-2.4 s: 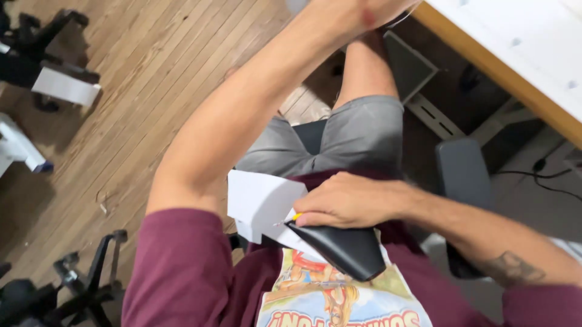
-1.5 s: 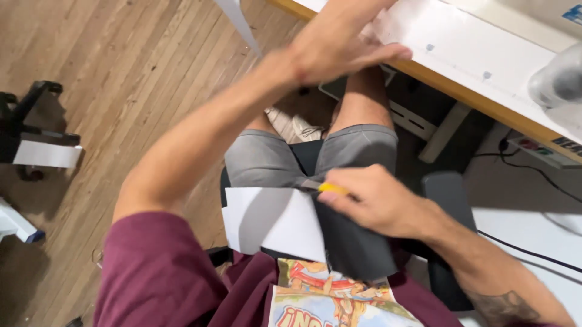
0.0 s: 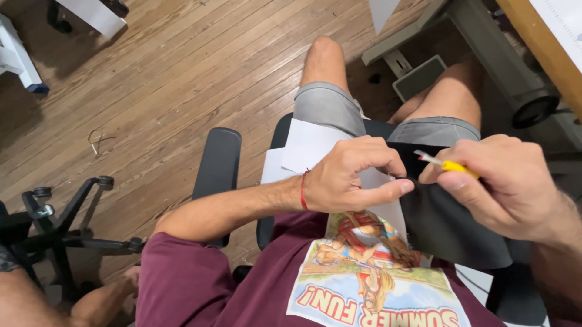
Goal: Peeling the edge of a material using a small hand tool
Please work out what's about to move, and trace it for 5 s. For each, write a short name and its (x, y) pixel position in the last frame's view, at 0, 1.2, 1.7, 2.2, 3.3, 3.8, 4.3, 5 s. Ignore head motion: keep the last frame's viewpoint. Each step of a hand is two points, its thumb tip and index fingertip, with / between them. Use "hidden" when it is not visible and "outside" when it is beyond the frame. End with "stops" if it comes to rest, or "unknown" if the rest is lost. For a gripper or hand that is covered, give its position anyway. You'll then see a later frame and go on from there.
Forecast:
yellow-handled seam ripper: (452, 167) (437, 217) (409, 227) (406, 222) (406, 219) (409, 228) (400, 218) (393, 213)
stitched black and white fabric piece: (409, 204) (356, 188) (355, 199) (358, 201) (359, 208) (355, 211) (353, 214) (360, 222)
left hand: (409, 185)/(401, 183) (354, 191)/(352, 178) (358, 197)/(360, 185) (362, 197)/(364, 186) (366, 197)/(373, 187) (365, 199)/(370, 190) (365, 201)/(361, 192) (369, 219)/(373, 204)
right hand: (445, 173)/(428, 181) (421, 228)/(439, 220) (405, 229)/(423, 239) (400, 226)/(414, 235) (400, 216)/(410, 239) (398, 227)/(418, 248) (393, 222)/(410, 244) (392, 215)/(400, 243)

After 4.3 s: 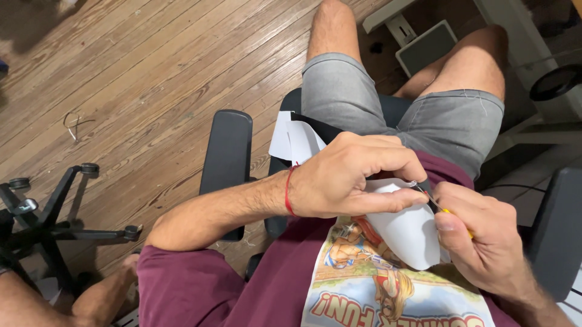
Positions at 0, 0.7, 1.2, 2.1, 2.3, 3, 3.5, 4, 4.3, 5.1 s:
yellow-handled seam ripper: (447, 212) (440, 207) (494, 173) (530, 170) (506, 152) (432, 231) (427, 228) (417, 218) (421, 217) (424, 214)
stitched black and white fabric piece: (405, 213) (405, 219) (394, 210) (408, 209) (405, 207) (413, 196) (418, 199) (415, 191) stops
left hand: (422, 200)/(412, 189) (423, 219)/(423, 200) (419, 199)/(424, 179) (418, 192)/(421, 195) (416, 191)/(422, 191) (404, 197)/(400, 191) (406, 203)/(400, 195) (405, 199)/(402, 197) (409, 198)/(404, 195) (404, 191)/(403, 186)
right hand: (443, 218)/(455, 238) (445, 212)/(444, 237) (429, 198)/(478, 190) (434, 198)/(506, 191) (430, 192)/(487, 179) (430, 241)/(443, 241) (431, 236)/(435, 240) (423, 227)/(422, 233) (429, 225)/(416, 232) (437, 222)/(430, 233)

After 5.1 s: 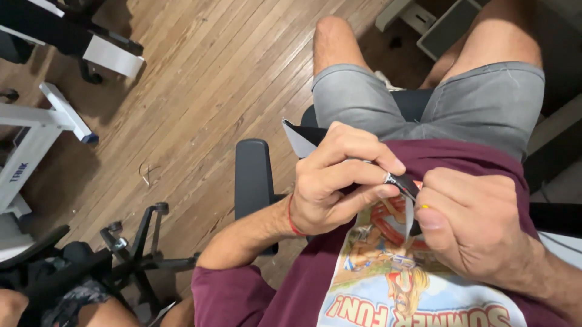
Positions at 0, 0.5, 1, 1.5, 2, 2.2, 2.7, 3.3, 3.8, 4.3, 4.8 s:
yellow-handled seam ripper: (425, 207) (424, 207) (419, 195) (446, 162) (421, 194) (420, 192) (424, 195) (409, 184) (415, 190) (413, 185) (421, 186)
stitched black and white fabric piece: (404, 189) (407, 190) (403, 183) (414, 183) (406, 179) (405, 179) (404, 181) (402, 179) stops
left hand: (392, 188)/(391, 183) (396, 192)/(393, 187) (400, 191)/(401, 184) (412, 198)/(412, 186) (392, 178)/(391, 171) (392, 178)/(391, 172) (394, 181)/(390, 176) (391, 174)/(387, 176) (396, 177)/(395, 176) (398, 179)/(392, 178) (400, 173)/(399, 171)
right hand: (431, 214)/(441, 226) (426, 214)/(435, 224) (424, 204)/(430, 214) (450, 171)/(443, 190) (433, 206)/(446, 220) (432, 201)/(444, 218) (425, 203)/(438, 217) (418, 196)/(429, 211) (426, 201)/(441, 219) (429, 197)/(429, 220) (432, 187)/(425, 208)

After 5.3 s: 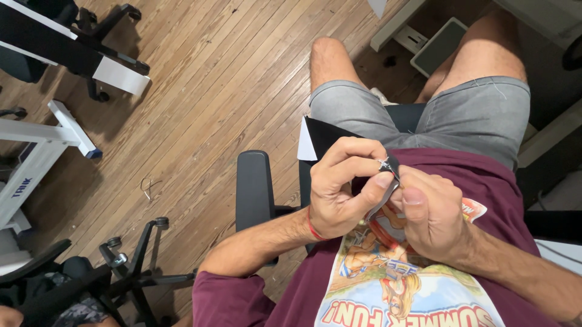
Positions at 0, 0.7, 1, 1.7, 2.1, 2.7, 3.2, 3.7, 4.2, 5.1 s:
yellow-handled seam ripper: (400, 187) (436, 138) (459, 139) (474, 160) (499, 169) (464, 136) (447, 232) (440, 227) stops
stitched black and white fabric piece: (389, 177) (395, 190) (397, 189) (394, 195) (400, 218) (403, 219) (398, 208) (395, 209) (399, 212) (395, 210)
left hand: (388, 173)/(385, 178) (381, 173)/(377, 178) (383, 170)/(379, 176) (373, 165)/(377, 164) (393, 206)/(401, 193) (392, 207)/(396, 199) (397, 212)/(392, 199) (399, 216)/(387, 195) (400, 215)/(398, 196) (397, 212)/(393, 193)
right hand: (414, 185)/(407, 215) (390, 175)/(430, 158) (399, 169)/(447, 160) (404, 170)/(461, 173) (420, 195)/(478, 178) (411, 178)/(454, 161) (441, 235)/(466, 242) (430, 231)/(462, 242) (441, 231)/(464, 253) (431, 230)/(454, 246)

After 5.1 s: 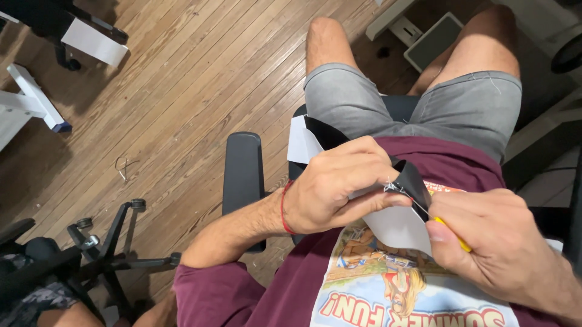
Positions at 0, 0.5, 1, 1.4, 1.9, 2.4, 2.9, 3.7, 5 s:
yellow-handled seam ripper: (439, 222) (449, 216) (438, 215) (435, 214) (433, 212) (430, 197) (499, 172) (470, 162) (455, 200)
stitched black and white fabric piece: (402, 202) (397, 199) (398, 200) (397, 204) (391, 209) (384, 193) (378, 199) (378, 205) (391, 180)
left hand: (404, 204)/(400, 184) (403, 189)/(396, 179) (400, 197)/(392, 179) (398, 199)/(394, 184) (402, 198)/(398, 186) (401, 181)/(387, 169) (392, 189)/(388, 170) (389, 176)/(363, 181) (380, 175)/(374, 177)
right hand: (434, 223)/(453, 240) (444, 211)/(456, 235) (436, 220)/(449, 233) (433, 221)/(448, 233) (437, 224)/(444, 226) (432, 198)/(441, 220) (496, 177)/(474, 204) (409, 189)/(459, 182) (460, 204)/(445, 217)

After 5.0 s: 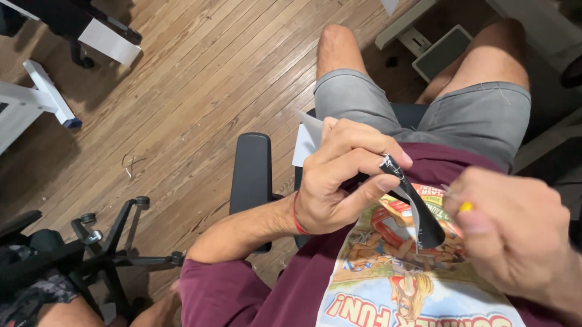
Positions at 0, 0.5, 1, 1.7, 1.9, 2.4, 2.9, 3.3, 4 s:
yellow-handled seam ripper: (466, 207) (438, 216) (430, 211) (438, 209) (432, 218) (427, 211) (428, 204) (450, 205) (478, 139)
stitched black and white fabric piece: (403, 184) (410, 188) (408, 194) (408, 205) (407, 202) (399, 205) (396, 210) (397, 179) (393, 177)
left hand: (392, 179)/(386, 180) (399, 187)/(384, 187) (405, 187)/(392, 185) (418, 197)/(403, 192) (414, 196)/(403, 189) (410, 193)/(400, 189) (416, 195)/(401, 191) (404, 162)/(386, 166) (387, 167)/(382, 168)
right hand: (471, 210)/(455, 223) (441, 222)/(460, 243) (442, 213)/(435, 237) (449, 209)/(439, 234) (445, 218)/(441, 244) (444, 212)/(432, 241) (441, 199)/(444, 235) (456, 196)/(468, 246) (398, 185)/(463, 155)

